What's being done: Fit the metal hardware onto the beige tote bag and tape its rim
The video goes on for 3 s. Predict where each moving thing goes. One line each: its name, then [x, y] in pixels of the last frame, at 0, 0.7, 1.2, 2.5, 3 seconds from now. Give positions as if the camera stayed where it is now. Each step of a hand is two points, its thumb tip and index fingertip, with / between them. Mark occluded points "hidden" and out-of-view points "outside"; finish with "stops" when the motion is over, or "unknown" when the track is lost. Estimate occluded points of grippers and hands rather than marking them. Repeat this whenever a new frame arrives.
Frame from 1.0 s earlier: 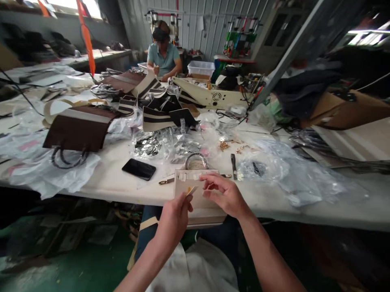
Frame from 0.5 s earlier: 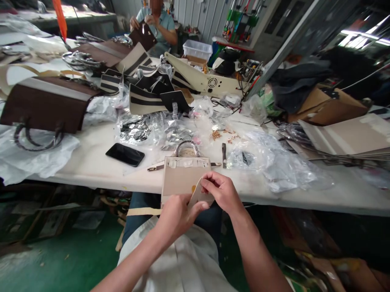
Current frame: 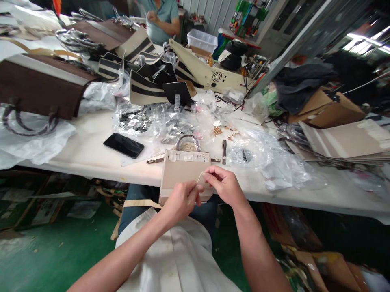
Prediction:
small beige tape strip: [201, 179] [206, 166] [206, 165] [208, 170] [199, 170]
left hand: [202, 187]/[200, 201] [210, 170]/[213, 177] [211, 168]/[213, 173] [212, 172]/[214, 180] [204, 177]/[207, 186]
right hand: [203, 174]/[204, 177] [207, 156]/[204, 159] [207, 156]/[207, 152] [205, 160]/[204, 167] [204, 161]/[204, 161]

